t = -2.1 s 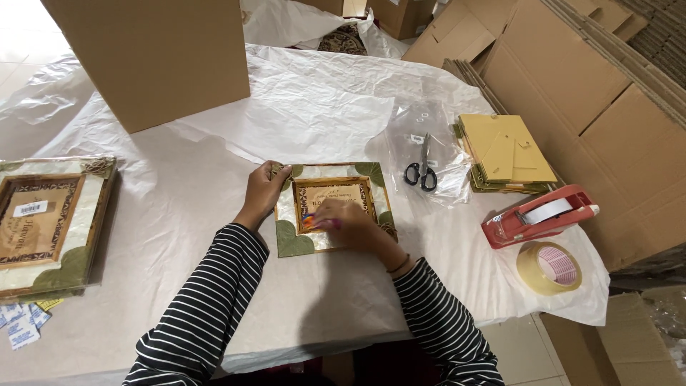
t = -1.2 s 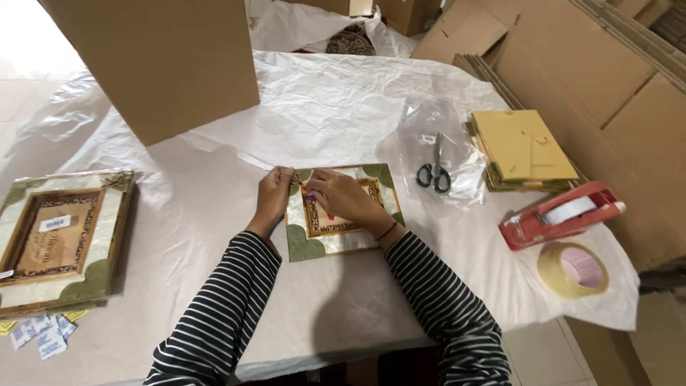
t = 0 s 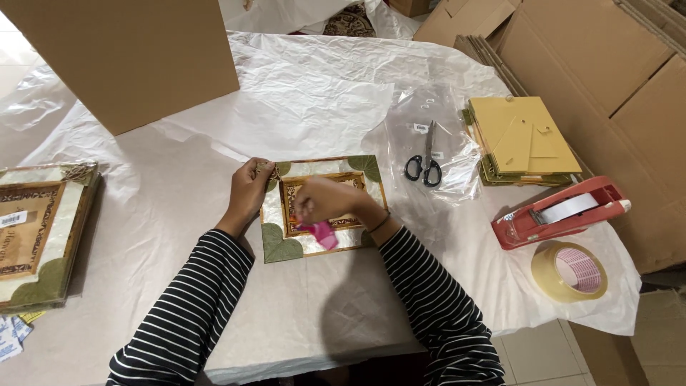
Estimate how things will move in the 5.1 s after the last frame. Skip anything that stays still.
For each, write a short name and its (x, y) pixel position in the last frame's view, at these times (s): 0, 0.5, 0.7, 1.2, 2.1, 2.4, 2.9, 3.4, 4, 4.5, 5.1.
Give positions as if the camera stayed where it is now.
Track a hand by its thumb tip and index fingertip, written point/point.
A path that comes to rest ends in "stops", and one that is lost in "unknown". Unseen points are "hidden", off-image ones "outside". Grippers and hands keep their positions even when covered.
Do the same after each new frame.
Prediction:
pink and orange cloth: (319, 232) (363, 214) (356, 212) (319, 239) (315, 207) (299, 220) (323, 238) (380, 218) (348, 193) (303, 202) (318, 238)
right hand: (306, 226)/(302, 223) (352, 205)/(352, 197) (347, 200)/(345, 197) (311, 230)/(308, 226) (304, 197)/(304, 197) (294, 214)/(292, 208) (316, 230)/(314, 227) (370, 207)/(367, 200) (342, 184)/(333, 174) (295, 197)/(290, 189) (305, 231)/(293, 233)

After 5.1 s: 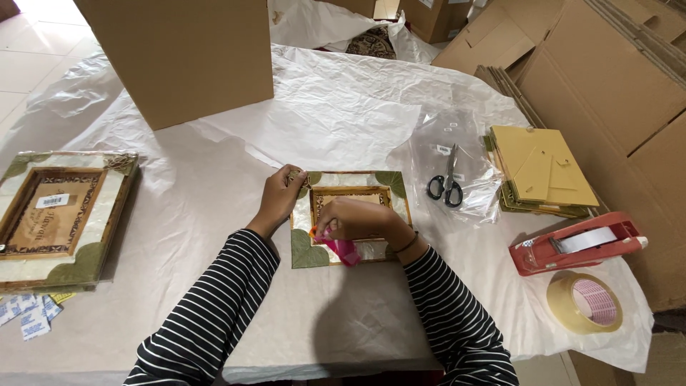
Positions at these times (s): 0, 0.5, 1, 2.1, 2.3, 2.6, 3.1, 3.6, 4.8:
pink and orange cloth: (340, 247) (354, 248) (400, 233) (344, 225) (350, 234) (353, 232) (351, 196) (327, 192) (322, 183)
green and white photo frame: (350, 217) (352, 218) (352, 216) (351, 218) (352, 218) (352, 218) (351, 216) (345, 211) (340, 204)
left hand: (304, 172)/(307, 175) (305, 173)/(308, 176) (306, 172)/(308, 175) (304, 172)/(306, 175) (305, 171)/(308, 174) (307, 173)/(309, 175) (306, 171)/(308, 173) (299, 163)/(301, 164) (313, 181)/(298, 161)
right hand: (327, 239)/(316, 239) (342, 242)/(334, 241) (386, 227)/(386, 217) (330, 220)/(325, 216) (342, 234)/(332, 235) (349, 233)/(342, 234) (352, 199)/(348, 194) (325, 203)/(320, 185) (319, 211)/(314, 202)

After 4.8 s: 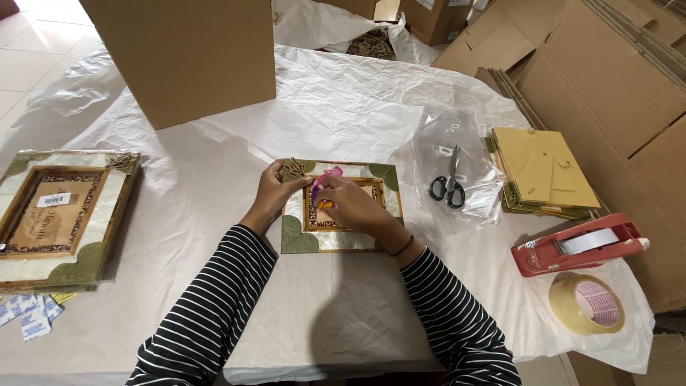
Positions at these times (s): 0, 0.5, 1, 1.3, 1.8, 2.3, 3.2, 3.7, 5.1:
pink and orange cloth: (325, 184) (325, 221) (348, 204) (328, 195) (327, 222) (340, 192) (356, 194) (363, 214) (327, 194)
right hand: (321, 212)/(316, 203) (326, 229)/(321, 221) (346, 210)/(339, 195) (324, 203)/(319, 185) (325, 229)/(316, 219) (337, 196)/(331, 185) (357, 199)/(349, 187) (362, 217)/(355, 206) (329, 196)/(323, 184)

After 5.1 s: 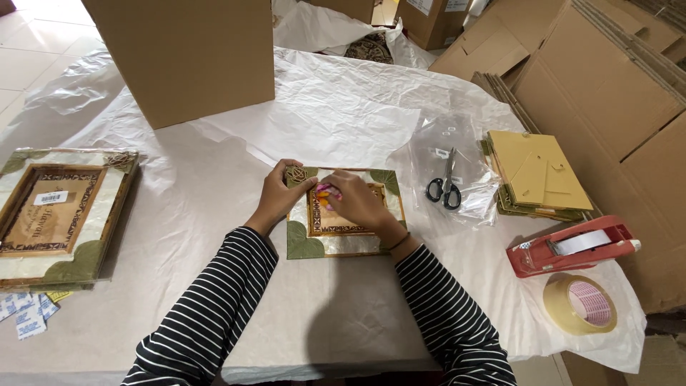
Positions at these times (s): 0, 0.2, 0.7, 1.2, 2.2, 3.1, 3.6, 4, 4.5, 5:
pink and orange cloth: (325, 195) (318, 201) (320, 222) (371, 218) (322, 195) (327, 225) (373, 220) (368, 193) (332, 197) (322, 212)
right hand: (326, 197)/(320, 186) (318, 203)/(312, 191) (322, 231)/(316, 223) (382, 223)/(377, 221) (320, 200)/(315, 185) (322, 234)/(319, 230) (377, 226)/(377, 225) (380, 201)/(370, 195) (332, 197)/(328, 192) (320, 217)/(313, 211)

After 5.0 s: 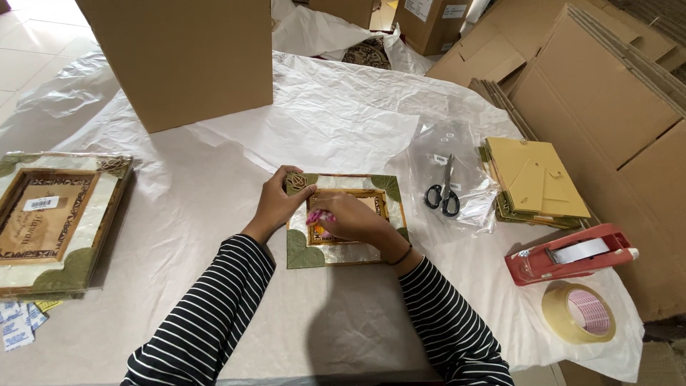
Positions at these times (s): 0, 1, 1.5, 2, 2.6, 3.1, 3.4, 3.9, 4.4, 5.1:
pink and orange cloth: (319, 218) (361, 197) (315, 209) (322, 230) (370, 217) stops
right hand: (318, 222)/(310, 217) (368, 202)/(360, 199) (314, 212)/(309, 206) (323, 242)/(315, 236) (372, 225)/(369, 216) (371, 219)/(371, 208) stops

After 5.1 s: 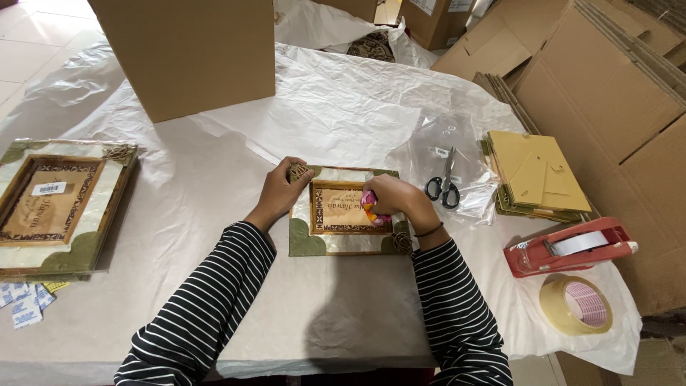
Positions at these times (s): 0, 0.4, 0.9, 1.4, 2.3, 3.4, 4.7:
pink and orange cloth: (372, 208) (373, 208) (372, 208) (358, 210) (321, 220) (342, 209) (343, 210)
right hand: (371, 213)/(369, 199) (372, 214)/(366, 200) (370, 213)/(367, 200) (354, 215)/(350, 203) (322, 230)/(315, 216) (343, 216)/(337, 202) (341, 216)/(334, 201)

